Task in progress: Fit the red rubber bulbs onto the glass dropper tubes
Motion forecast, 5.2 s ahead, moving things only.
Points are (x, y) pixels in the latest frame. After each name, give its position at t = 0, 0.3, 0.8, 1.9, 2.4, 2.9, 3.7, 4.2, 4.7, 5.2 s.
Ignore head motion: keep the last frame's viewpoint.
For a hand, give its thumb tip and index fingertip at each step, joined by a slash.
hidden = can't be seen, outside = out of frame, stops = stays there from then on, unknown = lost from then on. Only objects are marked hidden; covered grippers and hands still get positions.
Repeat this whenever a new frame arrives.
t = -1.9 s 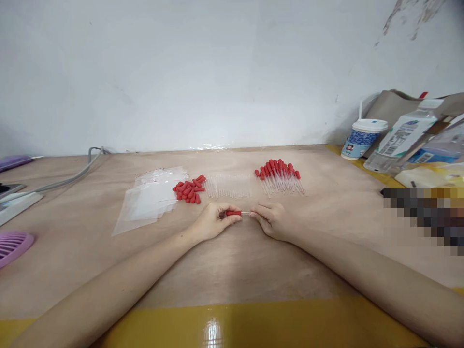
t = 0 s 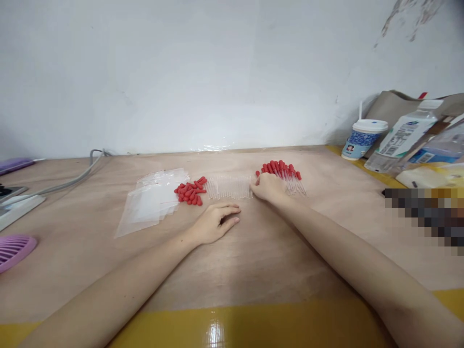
clear glass dropper tube: (251, 186) (251, 184) hidden (255, 196) (249, 205) (249, 208) (248, 210) stops
red rubber bulb: hidden hidden hidden (228, 196) (234, 208) (235, 207) (235, 210) stops
left hand: (239, 219)/(245, 212) (239, 219)/(245, 212) (234, 212)/(238, 209) (222, 197)/(225, 191) (237, 208)/(239, 209) (239, 209)/(240, 209) (239, 212)/(240, 213) (241, 216)/(241, 215) stops

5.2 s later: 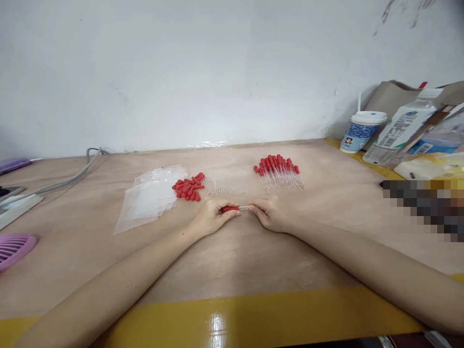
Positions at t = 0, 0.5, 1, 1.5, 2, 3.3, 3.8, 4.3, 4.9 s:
clear glass dropper tube: (245, 208) (244, 207) (267, 181) hidden hidden hidden hidden hidden hidden
red rubber bulb: (232, 208) (232, 208) (261, 173) (261, 170) (261, 170) hidden hidden hidden hidden
clear glass dropper tube: hidden hidden hidden hidden hidden (251, 182) (254, 189) (251, 191) (252, 196)
red rubber bulb: hidden hidden hidden hidden hidden hidden (174, 179) (182, 170) (237, 207)
left hand: (239, 212)/(240, 209) (239, 212)/(240, 208) (233, 206)/(233, 201) (234, 209)/(224, 211) (234, 208)/(224, 213) (214, 186)/(206, 194) (183, 178)/(176, 180) (188, 169)/(182, 175) (241, 213)/(236, 204)
right hand: (250, 207)/(252, 215) (246, 206)/(252, 216) (267, 181)/(266, 189) (261, 173)/(265, 177) (258, 174)/(265, 179) (251, 182)/(250, 183) (261, 194)/(254, 189) (261, 194)/(255, 193) (260, 198)/(258, 199)

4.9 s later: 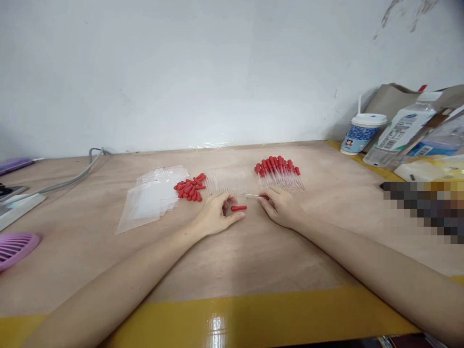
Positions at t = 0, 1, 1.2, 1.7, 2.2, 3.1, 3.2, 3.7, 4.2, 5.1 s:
clear glass dropper tube: (254, 196) (249, 203) (249, 206) (250, 206) (249, 205) (250, 202) (250, 203) (250, 206) (251, 202) (249, 209)
left hand: (243, 214)/(238, 205) (241, 205)/(243, 206) (242, 208)/(245, 209) (242, 209)/(244, 209) (242, 209)/(244, 210) (242, 206)/(243, 201) (242, 206)/(243, 204) (244, 210)/(244, 207) (241, 207)/(244, 202) (242, 214)/(245, 212)
right hand: (261, 198)/(259, 199) (258, 204)/(251, 205) (257, 206)/(250, 208) (258, 207)/(253, 208) (259, 206)/(257, 210) (256, 204)/(256, 210) (258, 205)/(257, 207) (257, 205)/(257, 212) (260, 204)/(260, 206) (254, 209)/(258, 218)

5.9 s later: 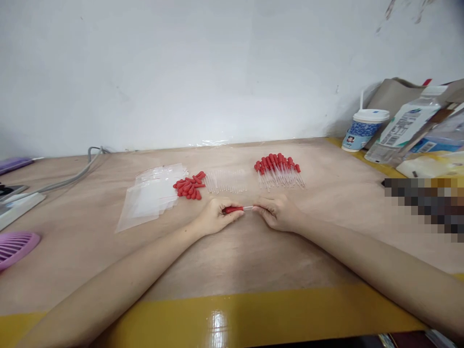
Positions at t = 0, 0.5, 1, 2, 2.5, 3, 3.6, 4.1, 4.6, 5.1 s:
clear glass dropper tube: (249, 208) (248, 210) (248, 209) (283, 172) hidden hidden hidden hidden hidden hidden
red rubber bulb: (235, 209) (235, 210) (235, 210) (277, 161) hidden hidden hidden hidden hidden hidden
clear glass dropper tube: hidden hidden hidden hidden hidden (245, 175) (262, 186) (259, 189) (259, 191) (251, 199)
red rubber bulb: hidden hidden hidden hidden hidden hidden hidden (177, 182) (227, 191) (234, 203)
left hand: (243, 213)/(245, 213) (243, 215)/(246, 213) (243, 214)/(247, 212) (236, 207)/(221, 210) (238, 209)/(221, 214) (237, 207)/(234, 212) (191, 174)/(187, 174) (185, 185)/(180, 183) (221, 193)/(220, 184) (239, 203)/(243, 203)
right hand: (255, 209)/(256, 214) (250, 209)/(256, 220) (248, 208)/(257, 219) (280, 166)/(285, 172) (253, 177)/(256, 180) (247, 175)/(249, 175) (269, 191)/(263, 186) (269, 193)/(262, 190) (268, 194)/(261, 193) (262, 201)/(257, 202)

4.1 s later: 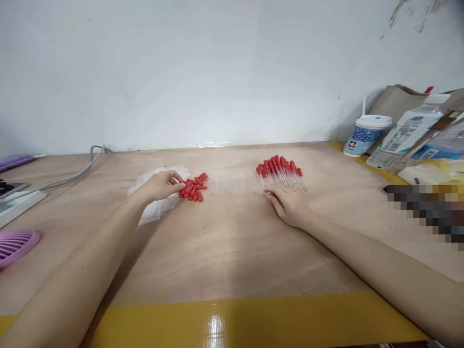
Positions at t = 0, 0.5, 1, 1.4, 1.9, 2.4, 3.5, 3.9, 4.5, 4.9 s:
clear glass dropper tube: (261, 191) (261, 194) (253, 201) (253, 201) (253, 206) (253, 206) (251, 209) (250, 207) stops
red rubber bulb: (179, 183) (229, 193) (236, 205) (239, 201) (240, 205) (240, 206) (238, 209) (237, 206) stops
left hand: (187, 186)/(182, 184) (224, 195)/(222, 186) (241, 205)/(245, 206) (243, 204)/(245, 203) (245, 208)/(248, 210) (246, 211)/(248, 212) (246, 213)/(249, 214) (246, 211)/(247, 210) (245, 210)/(245, 209) (245, 209)/(244, 207)
right hand: (271, 196)/(264, 193) (271, 197)/(263, 196) (264, 204)/(259, 205) (263, 205)/(259, 206) (261, 207)/(255, 209) (262, 208)/(256, 209) (253, 209)/(255, 218) (252, 207)/(253, 214) (255, 205)/(254, 212) (253, 205)/(256, 214)

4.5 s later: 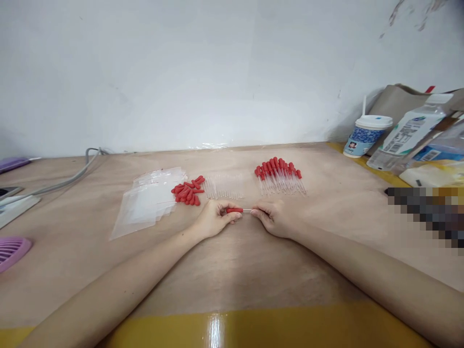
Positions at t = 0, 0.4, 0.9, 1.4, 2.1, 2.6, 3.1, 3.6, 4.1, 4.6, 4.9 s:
clear glass dropper tube: (248, 211) (247, 209) (261, 187) (262, 187) hidden hidden hidden hidden hidden hidden hidden
red rubber bulb: (234, 210) (234, 209) (257, 172) (257, 173) (257, 172) hidden hidden hidden hidden hidden hidden
clear glass dropper tube: hidden hidden hidden hidden hidden (240, 184) (243, 179) (244, 199) stops
red rubber bulb: hidden hidden hidden hidden hidden hidden hidden (193, 173) (192, 169) (228, 202) (226, 203)
left hand: (242, 215)/(243, 212) (243, 213)/(242, 211) (239, 209)/(238, 205) (239, 211)/(234, 209) (241, 215)/(234, 213) (240, 216)/(237, 216) (234, 209)/(233, 209) (196, 177)/(201, 175) (200, 175)/(199, 173) (230, 205)/(229, 202) (232, 208)/(222, 207)
right hand: (252, 209)/(251, 216) (250, 209)/(254, 218) (265, 191)/(262, 190) (262, 191)/(265, 201) (262, 173)/(268, 183) (241, 183)/(245, 185) (245, 181)/(248, 185) (254, 205)/(255, 207) (255, 205)/(256, 208) (259, 202)/(251, 199) (257, 204)/(249, 202)

